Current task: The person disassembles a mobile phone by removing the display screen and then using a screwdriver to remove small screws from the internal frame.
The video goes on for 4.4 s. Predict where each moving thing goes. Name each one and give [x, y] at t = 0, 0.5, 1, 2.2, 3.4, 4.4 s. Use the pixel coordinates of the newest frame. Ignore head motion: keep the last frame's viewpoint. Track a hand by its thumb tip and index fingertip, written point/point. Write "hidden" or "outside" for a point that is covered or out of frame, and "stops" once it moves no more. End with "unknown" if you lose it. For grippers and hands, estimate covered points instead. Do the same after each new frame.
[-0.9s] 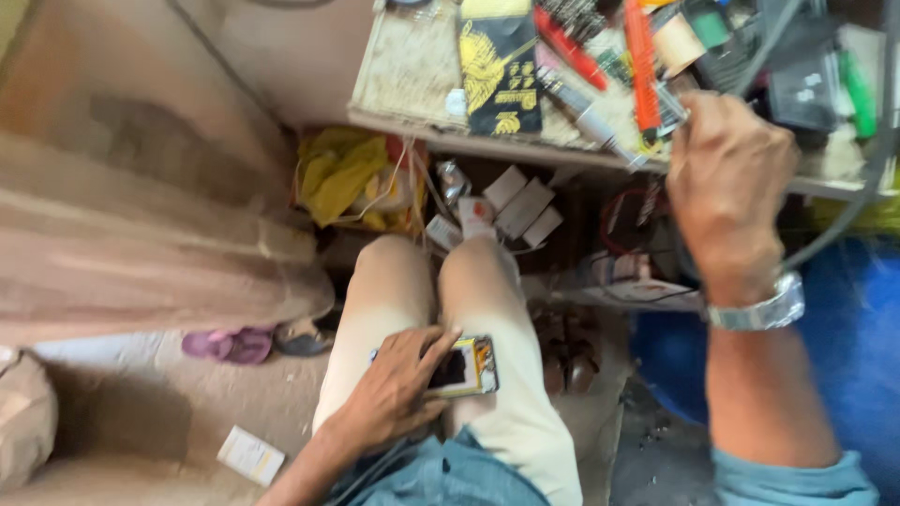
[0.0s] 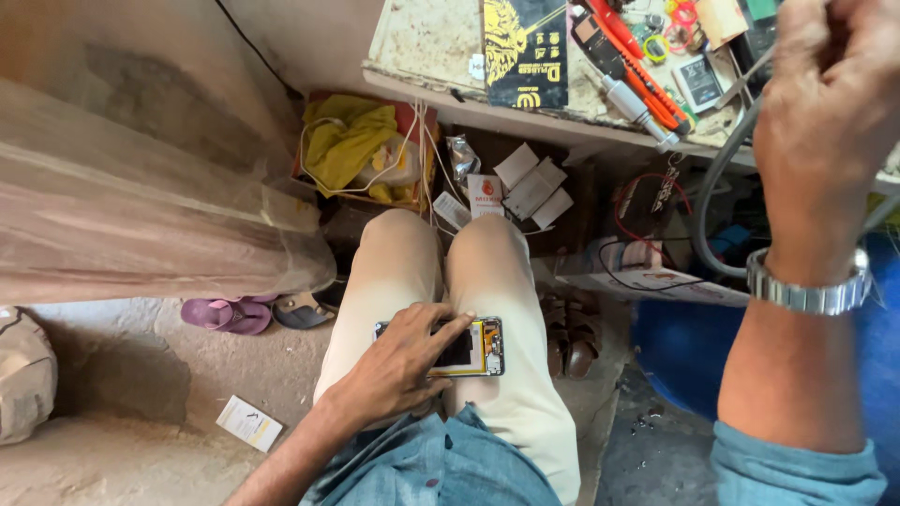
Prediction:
metal pry tool: [759, 65] [582, 300] [580, 319] [574, 329] stops
left hand: [445, 388]/[472, 313] [447, 379]/[478, 309] [448, 379]/[491, 317] [447, 380]/[490, 312] [449, 391]/[487, 317] [454, 396]/[489, 322]
right hand: [807, 35]/[796, 43] [572, 294]/[565, 296] [567, 315]/[562, 313] [564, 322]/[559, 319] [570, 326]/[570, 320] [563, 321]/[557, 317]

